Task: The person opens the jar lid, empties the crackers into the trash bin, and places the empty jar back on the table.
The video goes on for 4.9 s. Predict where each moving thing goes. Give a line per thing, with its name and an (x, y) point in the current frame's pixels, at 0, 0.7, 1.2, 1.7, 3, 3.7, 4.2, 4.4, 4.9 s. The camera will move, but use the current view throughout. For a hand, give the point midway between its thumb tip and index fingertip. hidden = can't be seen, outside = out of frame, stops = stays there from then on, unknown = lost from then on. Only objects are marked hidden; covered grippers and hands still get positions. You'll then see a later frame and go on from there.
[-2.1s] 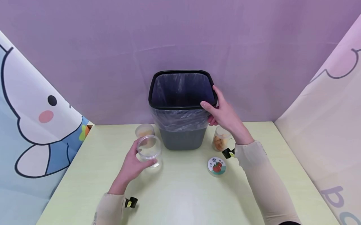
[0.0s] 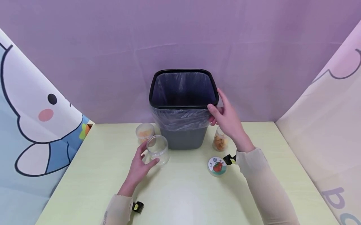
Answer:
small clear plastic jar: (221, 141) (221, 141) (221, 141) (222, 139) (214, 145) (198, 169) (191, 172) stops
clear round jar lid: (223, 131) (223, 131) (223, 131) (224, 131) (215, 140) (199, 163) (192, 169) stops
bunch of round crackers: (220, 143) (220, 143) (220, 143) (221, 142) (214, 148) (197, 169) (191, 172) stops
left hand: (152, 150) (145, 158) (147, 163) (157, 171) (179, 168) (186, 170) (189, 170) stops
right hand: (212, 96) (222, 119) (225, 128) (222, 135) (213, 145) (196, 167) (190, 174) stops

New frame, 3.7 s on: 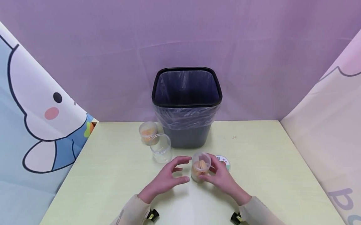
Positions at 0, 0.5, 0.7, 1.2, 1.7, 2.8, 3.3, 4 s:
small clear plastic jar: (200, 167) (194, 171) stops
clear round jar lid: (201, 162) (195, 168) stops
right hand: (199, 166) (193, 172) stops

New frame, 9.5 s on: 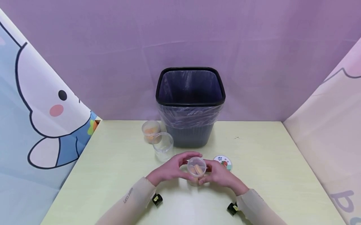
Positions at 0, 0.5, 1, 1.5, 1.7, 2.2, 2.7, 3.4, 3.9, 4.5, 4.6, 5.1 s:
clear round jar lid: (197, 166) (197, 166) (197, 166) (197, 166) (197, 166) (197, 166) (197, 166) (197, 166) (198, 166) (192, 160) (190, 160) (179, 161)
left hand: (196, 167) (196, 167) (196, 167) (197, 167) (197, 167) (196, 166) (196, 166) (196, 167) (198, 166) (192, 161) (190, 162) (180, 161)

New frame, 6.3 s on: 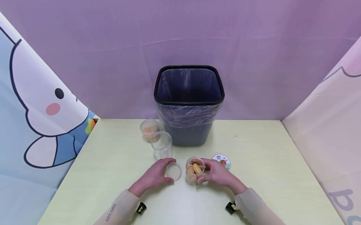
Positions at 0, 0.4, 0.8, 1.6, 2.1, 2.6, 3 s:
left hand: (173, 171) (173, 172) (175, 169) (154, 119) (160, 100) (162, 96) (164, 93)

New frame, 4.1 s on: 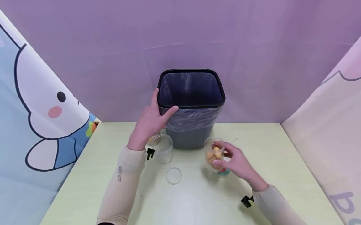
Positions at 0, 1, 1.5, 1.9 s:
small clear plastic jar: (214, 154) (242, 106) (244, 94) (238, 87)
bunch of round crackers: (215, 156) (243, 109) (247, 96) (243, 89)
right hand: (212, 152) (239, 107) (241, 96) (236, 89)

